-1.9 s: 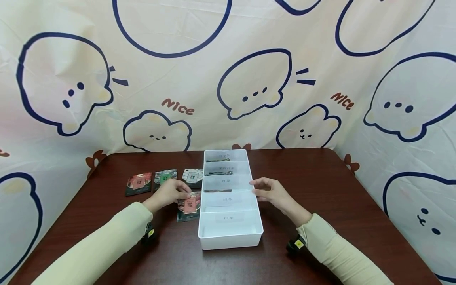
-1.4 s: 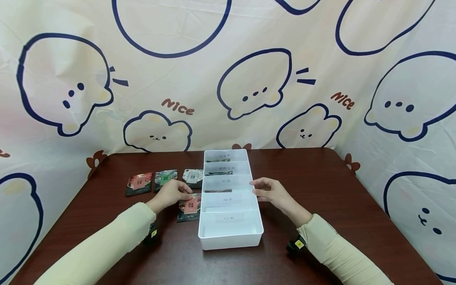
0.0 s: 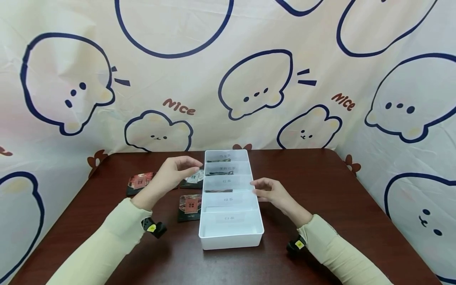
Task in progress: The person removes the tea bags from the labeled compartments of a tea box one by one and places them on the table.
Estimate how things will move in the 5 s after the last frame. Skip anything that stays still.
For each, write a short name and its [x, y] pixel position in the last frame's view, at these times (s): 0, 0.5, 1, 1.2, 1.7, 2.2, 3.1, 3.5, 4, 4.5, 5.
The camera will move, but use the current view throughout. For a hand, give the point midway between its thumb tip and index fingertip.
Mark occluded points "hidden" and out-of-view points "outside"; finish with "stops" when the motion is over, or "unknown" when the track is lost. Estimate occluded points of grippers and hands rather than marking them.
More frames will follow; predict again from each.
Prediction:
red tea bag: [219, 191] [219, 191] [219, 191] [219, 191] [221, 190] [218, 183] [181, 171] [168, 184] [159, 202] [162, 209] [162, 209]
left hand: [196, 168] [211, 182] [214, 190] [214, 192] [213, 192] [211, 176] [171, 157] [159, 171] [153, 190] [157, 198] [158, 198]

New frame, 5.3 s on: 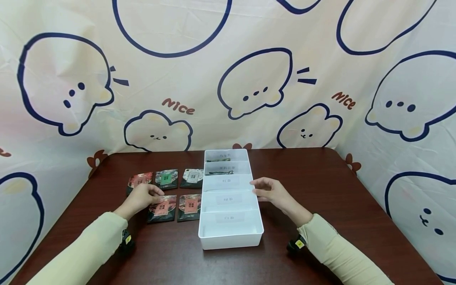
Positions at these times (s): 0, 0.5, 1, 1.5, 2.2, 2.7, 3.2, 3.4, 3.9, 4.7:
left hand: [158, 199] [158, 199] [158, 199] [161, 171] [202, 159] [211, 169] [213, 174] [212, 175] [211, 173] [209, 165]

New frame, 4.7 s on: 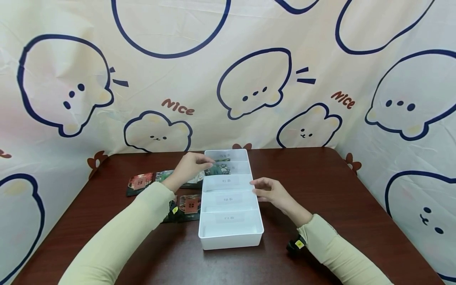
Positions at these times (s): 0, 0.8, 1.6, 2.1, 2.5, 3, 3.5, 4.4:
teal tea bag: [217, 169] [203, 156] [161, 174] [139, 194] [130, 205] [130, 212] stops
left hand: [209, 165] [193, 142] [150, 159] [130, 178] [124, 190] [127, 199] stops

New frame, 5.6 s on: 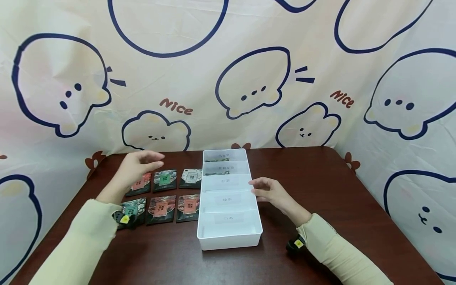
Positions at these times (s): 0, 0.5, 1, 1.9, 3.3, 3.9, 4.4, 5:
teal tea bag: [217, 173] [217, 173] [217, 173] [219, 172] [216, 163] [205, 161] [185, 178] [173, 214]
left hand: [159, 159] [200, 158] [205, 166] [208, 175] [204, 157] [189, 149] [170, 166] [162, 200]

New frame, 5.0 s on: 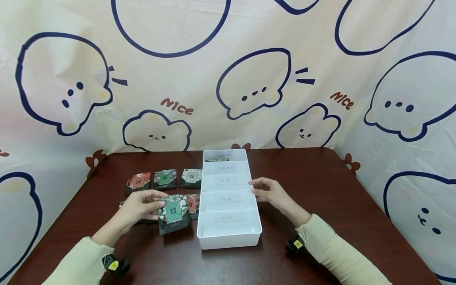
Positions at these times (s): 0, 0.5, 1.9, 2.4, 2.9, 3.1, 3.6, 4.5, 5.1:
teal tea bag: [173, 213] [181, 235] [185, 243] stops
left hand: [162, 199] [173, 220] [180, 229] [180, 230] [176, 215] [174, 193] [190, 150] [206, 157] [208, 162]

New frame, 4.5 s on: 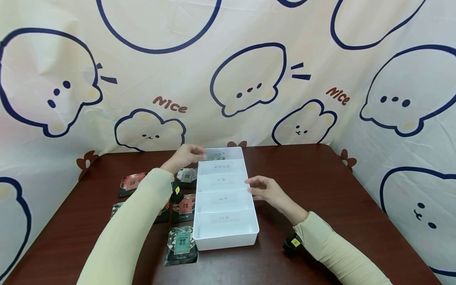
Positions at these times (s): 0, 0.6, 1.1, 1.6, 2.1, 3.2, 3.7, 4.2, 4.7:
light green tea bag: [214, 158] [214, 158] [213, 157] [209, 152] [201, 142] [155, 195] [146, 221] [147, 238] [145, 243]
left hand: [202, 156] [203, 161] [201, 158] [198, 145] [186, 129] [142, 179] [136, 204] [140, 221] [139, 226]

